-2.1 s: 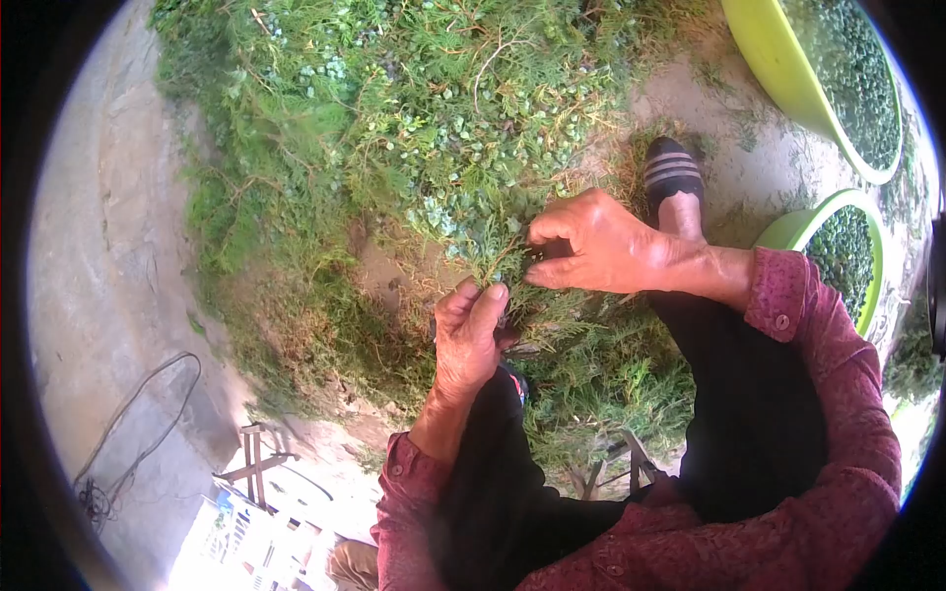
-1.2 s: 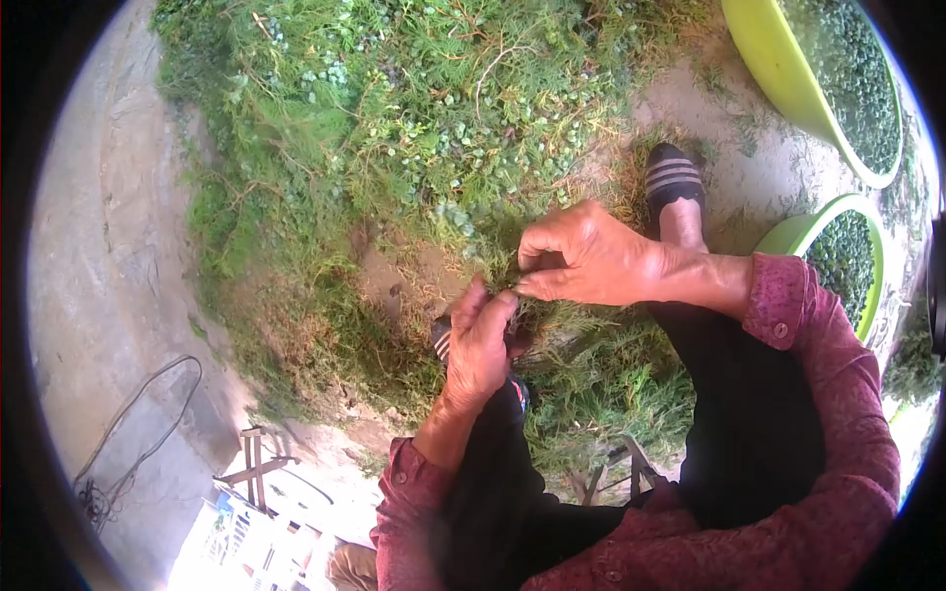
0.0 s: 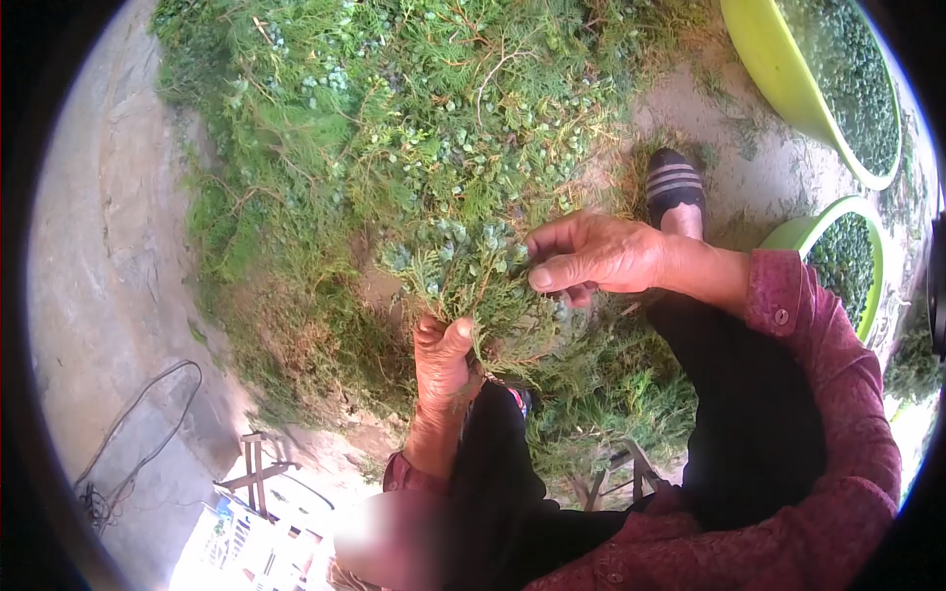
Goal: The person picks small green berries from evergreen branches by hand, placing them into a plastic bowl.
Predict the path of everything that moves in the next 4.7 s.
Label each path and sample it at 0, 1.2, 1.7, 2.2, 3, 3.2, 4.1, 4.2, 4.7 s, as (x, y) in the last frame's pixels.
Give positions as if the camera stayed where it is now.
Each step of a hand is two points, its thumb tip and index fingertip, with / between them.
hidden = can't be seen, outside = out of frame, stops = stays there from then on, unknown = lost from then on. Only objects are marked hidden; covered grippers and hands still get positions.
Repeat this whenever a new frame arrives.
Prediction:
bunch of evergreen sprigs with berries: (467, 281) (463, 283) (464, 292) (475, 285) (456, 292) (466, 292) (487, 296) (486, 298) (485, 290)
left hand: (460, 316)/(461, 294) (481, 317)/(444, 324) (473, 317)/(449, 330) (489, 313)/(469, 314) (468, 315)/(455, 317) (465, 301)/(464, 303) (502, 331)/(489, 316) (512, 330)/(500, 310) (513, 322)/(502, 305)
right hand: (534, 278)/(535, 285) (564, 294)/(558, 298) (557, 304)/(549, 302) (551, 300)/(562, 298) (585, 273)/(582, 279) (560, 300)/(559, 310) (590, 233)/(581, 247) (565, 247)/(562, 260) (565, 270)/(564, 269)

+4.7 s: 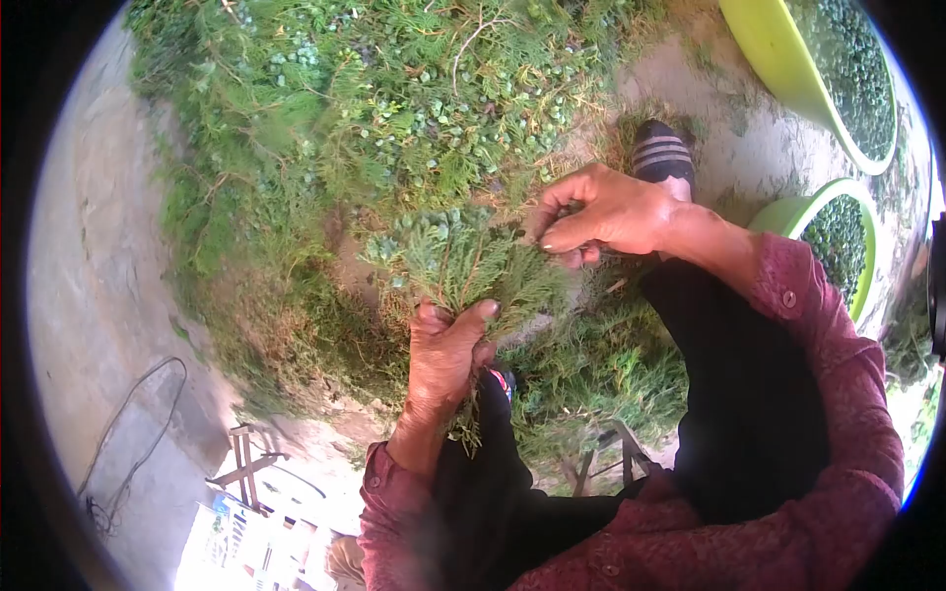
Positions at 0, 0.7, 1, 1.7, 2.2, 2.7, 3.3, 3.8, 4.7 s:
bunch of evergreen sprigs with berries: (461, 269) outside outside outside outside outside outside hidden outside
left hand: (492, 303)/(480, 284) outside outside outside outside outside outside outside outside
right hand: (548, 246)/(546, 245) outside unknown

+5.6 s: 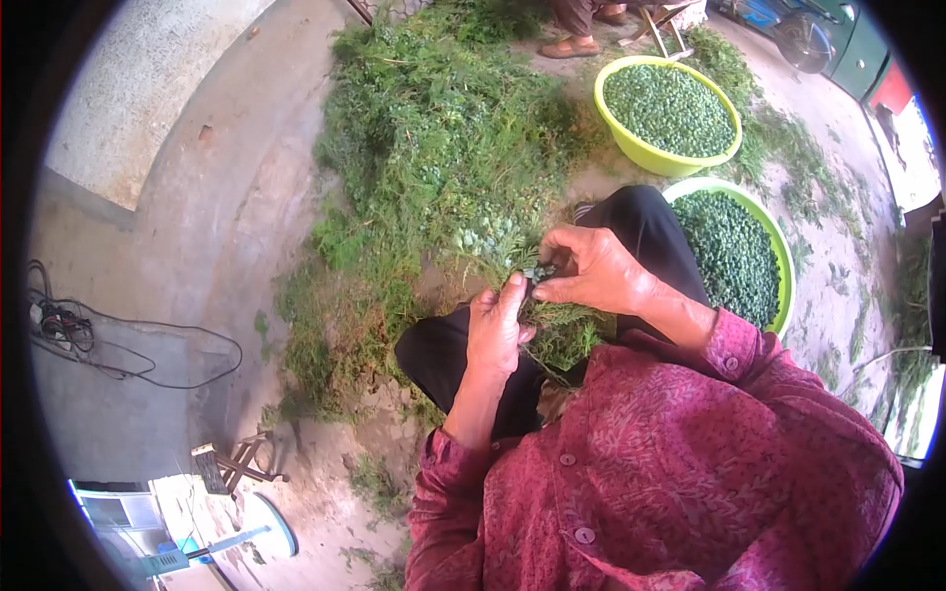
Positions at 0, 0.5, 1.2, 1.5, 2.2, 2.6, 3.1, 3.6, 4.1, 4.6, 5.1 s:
bunch of evergreen sprigs with berries: (506, 266) (509, 272) (515, 300) (516, 300) (510, 294) (474, 312) (486, 312) (467, 311) (489, 301) (507, 314) (506, 315)
left hand: (518, 276)/(519, 286) (518, 284)/(516, 293) (511, 322)/(511, 316) (509, 323)/(502, 319) (516, 314)/(520, 310) (456, 315)/(437, 323) (486, 315)/(491, 304) (453, 318)/(448, 329) (484, 301)/(470, 317) (508, 321)/(512, 307) (510, 323)/(515, 308)
right hand: (543, 295)/(549, 264) (542, 301)/(543, 272) (601, 225)/(594, 234) (604, 246)/(602, 251) (567, 293)/(566, 304) (616, 282)/(607, 286) (541, 341)/(527, 337) (684, 264)/(678, 259) (701, 242)/(696, 232) (548, 309)/(543, 278) (541, 298)/(530, 281)

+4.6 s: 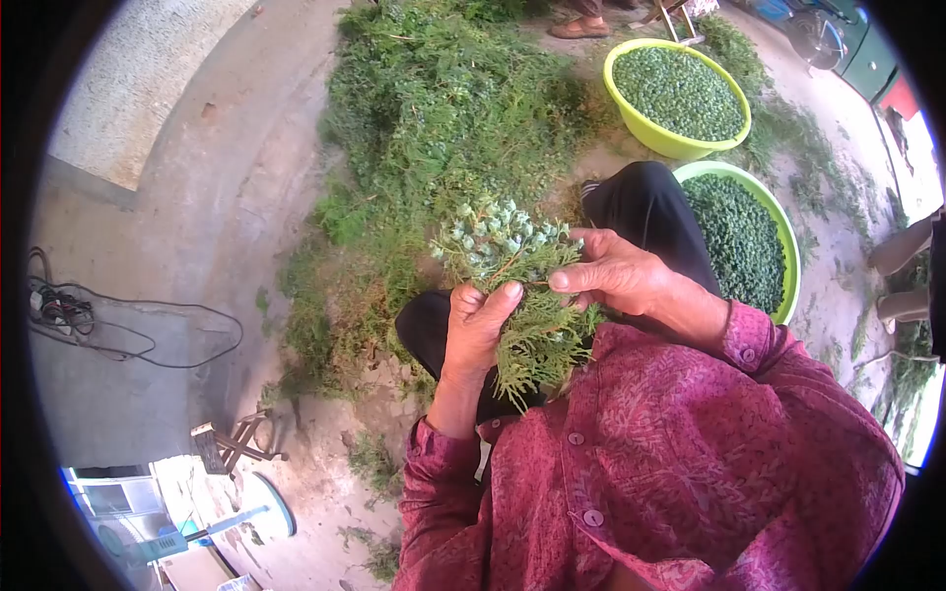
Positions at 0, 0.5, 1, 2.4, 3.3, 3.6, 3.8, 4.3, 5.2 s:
bunch of evergreen sprigs with berries: (514, 281) (513, 283) (526, 304) (523, 289) (500, 323) (490, 292) (499, 288) (522, 287) (526, 272)
left hand: (515, 287)/(520, 273) (517, 290)/(522, 275) (536, 322)/(544, 305) (520, 305)/(511, 306) (486, 336)/(491, 317) (464, 301)/(480, 290) (473, 295)/(497, 291) (507, 286)/(536, 273) (505, 276)/(520, 277)
right hand: (558, 275)/(551, 248) (549, 264)/(537, 250) (568, 315)/(562, 317) (558, 303)/(532, 244) (650, 282)/(641, 279) (748, 229)/(750, 221) (715, 235)/(720, 223) (547, 282)/(533, 265) (550, 287)/(534, 275)

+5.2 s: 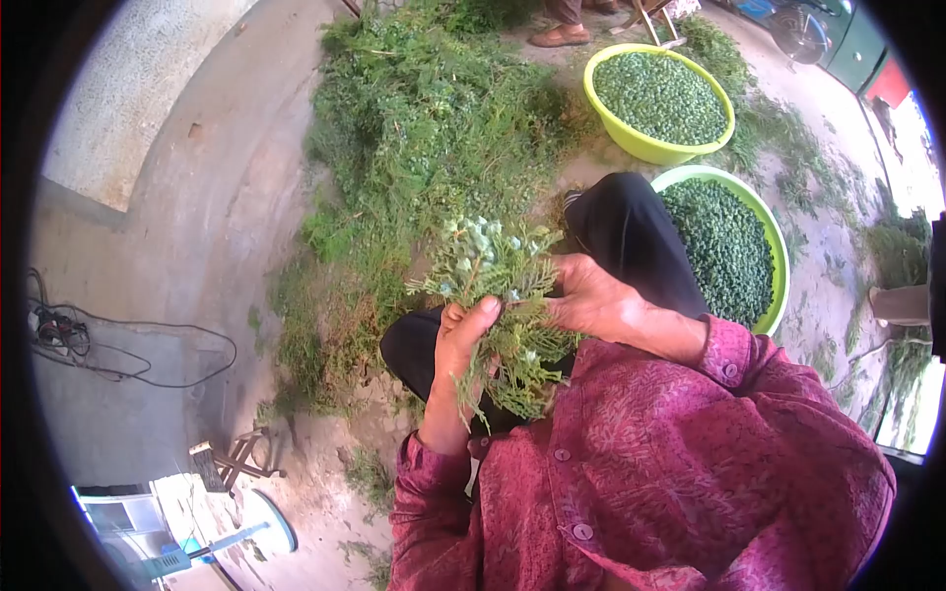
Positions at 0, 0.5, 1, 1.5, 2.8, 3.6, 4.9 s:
bunch of evergreen sprigs with berries: (500, 295) (484, 306) (496, 304) (496, 306) (491, 289) (373, 276) (346, 239)
left hand: (480, 299)/(496, 298) (468, 315)/(485, 308) (487, 306)/(498, 305) (494, 308)/(502, 301) (487, 279)/(487, 285) (352, 270)/(356, 275) (313, 251)/(340, 231)
right hand: (521, 311)/(506, 299) (573, 271)/(565, 271) (526, 308)/(518, 302) (574, 270)/(566, 274) (539, 321)/(553, 332) (648, 208)/(652, 183) (581, 282)/(586, 280)

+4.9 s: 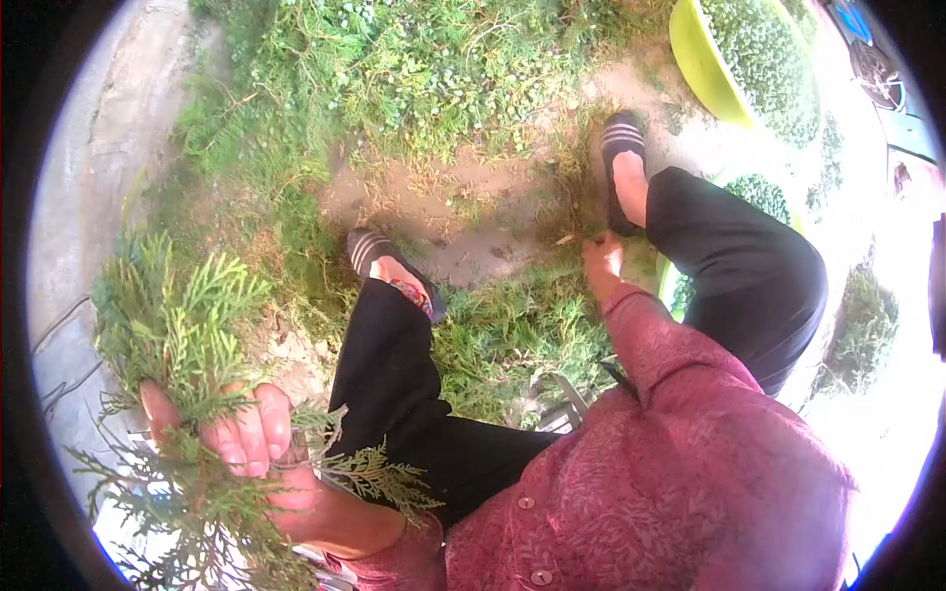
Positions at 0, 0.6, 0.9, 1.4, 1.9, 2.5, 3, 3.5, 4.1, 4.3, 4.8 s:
bunch of evergreen sprigs with berries: (192, 377) (192, 373) (200, 375) (219, 390) (221, 398) (231, 396) (229, 403) (219, 429) (217, 418) (215, 415) (220, 408)
left hand: (157, 465)/(172, 394) (156, 466)/(166, 374) (161, 410)/(248, 480) (172, 410)/(247, 455) (178, 397)/(239, 422) (182, 398)/(234, 404) (187, 397)/(230, 389) (199, 393)/(233, 376) (226, 389)/(255, 366) (235, 384)/(261, 359) (244, 372)/(263, 345)
right hand: (585, 245)/(589, 241) (590, 236)/(596, 231) (577, 204)/(582, 205) (557, 168)/(555, 168) (515, 145)/(521, 131) (509, 144)/(519, 132) (495, 152)/(494, 144) (448, 204)/(447, 199) (532, 200)/(531, 199) (555, 180)/(561, 179) (539, 195)/(546, 190)

